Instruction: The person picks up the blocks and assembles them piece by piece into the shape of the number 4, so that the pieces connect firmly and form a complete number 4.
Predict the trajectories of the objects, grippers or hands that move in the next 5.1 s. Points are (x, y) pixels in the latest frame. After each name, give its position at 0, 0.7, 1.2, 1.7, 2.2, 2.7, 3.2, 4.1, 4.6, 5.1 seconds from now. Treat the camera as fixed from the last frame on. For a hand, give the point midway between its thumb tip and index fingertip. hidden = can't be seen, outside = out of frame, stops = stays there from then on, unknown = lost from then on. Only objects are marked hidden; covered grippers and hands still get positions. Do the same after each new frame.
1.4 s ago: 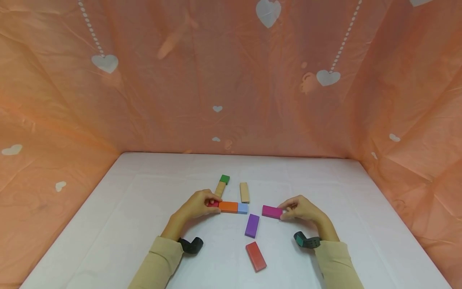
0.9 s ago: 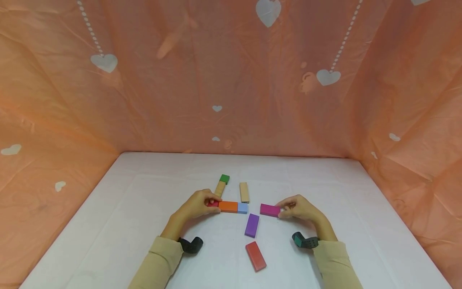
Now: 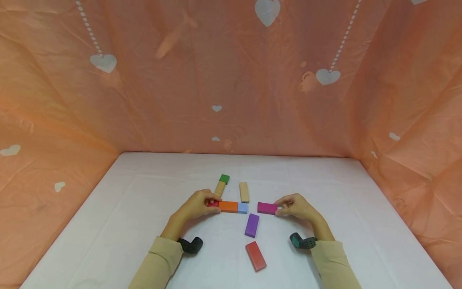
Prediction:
magenta rectangular block: (267, 209) (266, 208) (264, 208) (263, 208) (262, 208) (261, 208) (259, 207) stops
right hand: (273, 210) (271, 210) (269, 209) (268, 209) (266, 209) (266, 208) stops

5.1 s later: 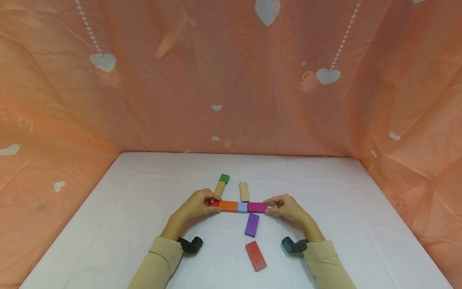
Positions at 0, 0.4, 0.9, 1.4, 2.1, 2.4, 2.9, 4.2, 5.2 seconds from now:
right hand: (262, 208) (262, 208) (262, 208) (262, 208) (261, 209) (262, 209) (262, 208) (251, 195) (245, 188)

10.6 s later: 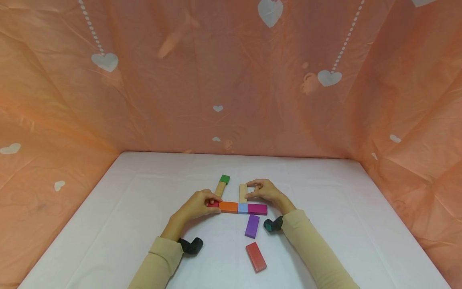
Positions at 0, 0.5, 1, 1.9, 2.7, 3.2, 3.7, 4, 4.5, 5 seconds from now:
right hand: (243, 192) (243, 191) (246, 191) (249, 200) (249, 221) (249, 225) (250, 226) (249, 226) (248, 226) (245, 226)

